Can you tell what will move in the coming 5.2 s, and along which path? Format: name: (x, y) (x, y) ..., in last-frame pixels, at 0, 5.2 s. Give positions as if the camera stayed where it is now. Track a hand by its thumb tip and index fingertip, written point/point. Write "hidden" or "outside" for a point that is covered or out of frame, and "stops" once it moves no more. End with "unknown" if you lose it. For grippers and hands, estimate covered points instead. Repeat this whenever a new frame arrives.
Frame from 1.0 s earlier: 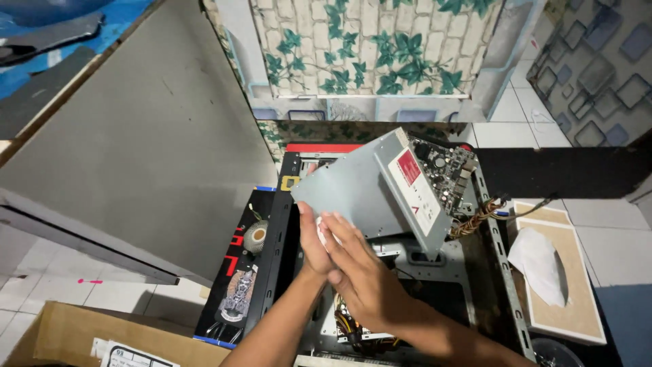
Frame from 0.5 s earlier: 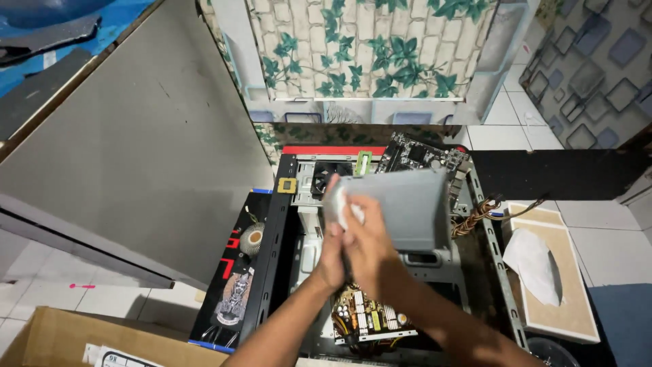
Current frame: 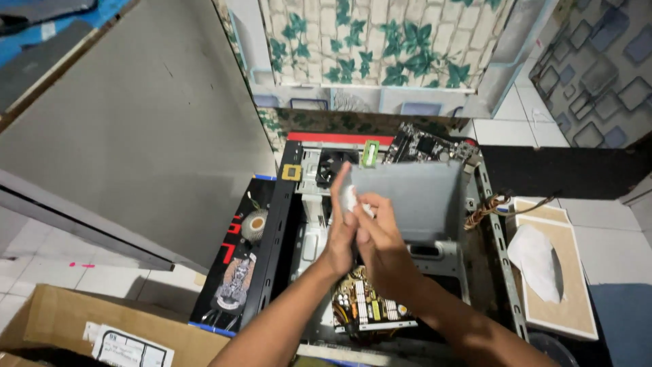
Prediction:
grey metal power supply cover: (405, 202) (366, 189)
crumpled white tissue: (354, 202) (360, 217)
left hand: (348, 214)/(345, 167) (330, 183)/(341, 176)

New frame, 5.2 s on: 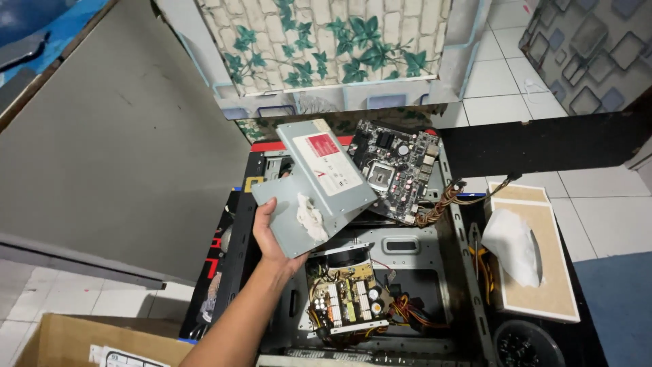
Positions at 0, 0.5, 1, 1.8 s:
left hand: (270, 190)/(291, 179) (276, 201)/(304, 187) (275, 203)/(282, 181) (277, 207)/(254, 177)

